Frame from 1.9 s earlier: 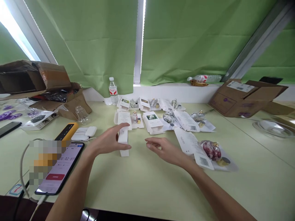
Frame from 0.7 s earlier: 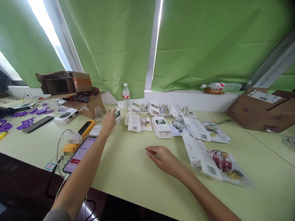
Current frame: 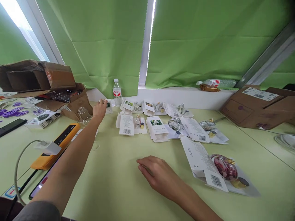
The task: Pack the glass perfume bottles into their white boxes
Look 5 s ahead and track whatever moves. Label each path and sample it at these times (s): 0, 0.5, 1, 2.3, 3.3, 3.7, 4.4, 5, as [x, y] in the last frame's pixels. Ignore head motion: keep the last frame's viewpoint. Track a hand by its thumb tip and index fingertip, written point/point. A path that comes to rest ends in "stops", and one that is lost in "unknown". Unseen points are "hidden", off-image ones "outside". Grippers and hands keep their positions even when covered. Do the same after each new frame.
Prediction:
white box with pink flower picture: [203, 163] [203, 163] [203, 163] [203, 163] [179, 175] [162, 179] [157, 177] [154, 180]
red glass perfume bottle: [225, 166] [225, 166] [225, 166] [225, 166] [201, 183] [183, 185] [179, 182] [175, 173]
white paper sheet: [237, 181] [237, 181] [237, 181] [234, 182] [214, 203] [196, 204] [174, 186] [174, 186]
left hand: [103, 107]/[106, 102] [103, 105]/[106, 99] [111, 104]/[104, 94] [149, 155]/[148, 155] [159, 159]/[155, 152] [161, 163]/[154, 153] [158, 168]/[151, 153] [156, 170]/[150, 153]
right hand: [142, 168]/[136, 167] [140, 172]/[135, 172] [142, 172]/[142, 174] [221, 197]/[224, 185] outside/[189, 207] outside/[174, 210] [181, 203]/[189, 184] [175, 181]/[176, 180]

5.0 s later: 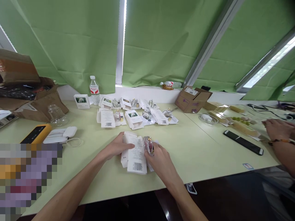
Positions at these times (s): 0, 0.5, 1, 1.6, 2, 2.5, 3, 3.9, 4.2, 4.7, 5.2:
white box with pink flower picture: [135, 153] [132, 153] [124, 143] [129, 132] [130, 130] [130, 129] [130, 129] [131, 129] stops
red glass perfume bottle: [148, 145] [148, 133] [149, 131] [150, 126] stops
left hand: [136, 144]/[131, 136] [132, 144]/[128, 137] [123, 134]/[123, 130] [125, 126]/[124, 124] [125, 124]/[128, 122] [127, 127]/[128, 125] [127, 128]/[128, 124] [128, 129]/[130, 125] [129, 129]/[130, 125] [129, 129]/[130, 126] [128, 128]/[125, 121]
right hand: [149, 150]/[149, 150] [149, 137]/[151, 139] [150, 133]/[154, 127] [137, 133]/[136, 138] [137, 128]/[133, 130] [137, 128]/[133, 127] [137, 129]/[132, 127] [139, 128]/[133, 127] [139, 128]/[133, 126] [139, 129]/[133, 127] [138, 129]/[138, 137]

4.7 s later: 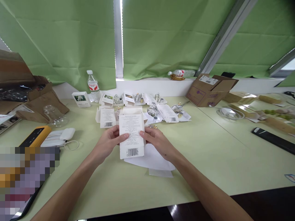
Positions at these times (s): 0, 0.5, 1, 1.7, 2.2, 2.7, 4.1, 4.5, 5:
white box with pink flower picture: [132, 133] [133, 131] [130, 133] [131, 127] [130, 127] [130, 129] [122, 148] [127, 137] [127, 129]
left hand: [129, 134]/[130, 128] [128, 131]/[125, 122] [131, 138]/[130, 123] [120, 126]/[129, 123] [126, 126]/[128, 124] [126, 128]/[130, 126] [126, 132]/[133, 143] [122, 126]/[129, 130] [123, 127]/[118, 118]
right hand: [141, 132]/[133, 129] [140, 133]/[140, 143] [138, 137]/[133, 134] [139, 133]/[136, 136] [138, 136]/[137, 134] [137, 137]/[137, 133] [133, 144]/[130, 138] [135, 141]/[131, 133] [139, 135]/[138, 121]

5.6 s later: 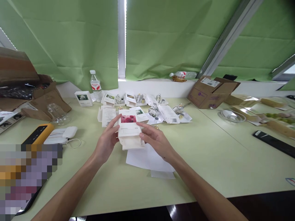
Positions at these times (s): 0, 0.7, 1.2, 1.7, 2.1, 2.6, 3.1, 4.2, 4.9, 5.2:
white box with pink flower picture: [130, 127] [130, 129] [130, 131] [135, 129] [135, 130] [135, 128] [134, 128] [135, 129] [135, 127] [134, 125]
left hand: [122, 125]/[122, 115] [126, 125]/[123, 116] [122, 122]/[125, 117] [131, 134]/[127, 114] [133, 135]/[127, 115] [132, 132]/[128, 116] [131, 132]/[128, 117] [132, 133]/[129, 118] [136, 140]/[129, 116] [134, 137]/[128, 116]
right hand: [141, 134]/[137, 123] [141, 141]/[137, 123] [140, 141]/[137, 127] [144, 133]/[141, 123] [143, 134]/[141, 122] [143, 138]/[140, 123] [143, 138]/[140, 123] [144, 135]/[141, 123] [149, 130]/[142, 119] [144, 136]/[140, 121]

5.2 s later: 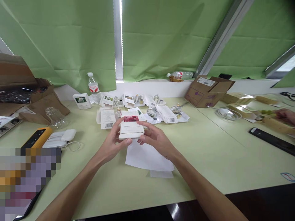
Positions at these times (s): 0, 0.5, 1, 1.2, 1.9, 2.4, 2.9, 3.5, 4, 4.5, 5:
left hand: [132, 138]/[126, 118] [126, 131]/[126, 119] [129, 134]/[127, 118] stops

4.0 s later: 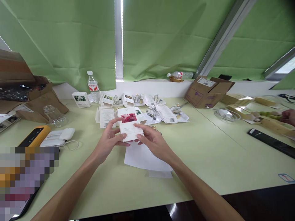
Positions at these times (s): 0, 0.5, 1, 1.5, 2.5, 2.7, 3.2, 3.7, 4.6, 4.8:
right hand: [139, 135]/[134, 125] [139, 135]/[135, 126] [140, 133]/[135, 125] [140, 135]/[135, 125] [140, 137]/[140, 117] [140, 136]/[140, 117] [141, 135]/[140, 118] [141, 133]/[140, 119] [142, 133]/[136, 123] [142, 133]/[137, 123]

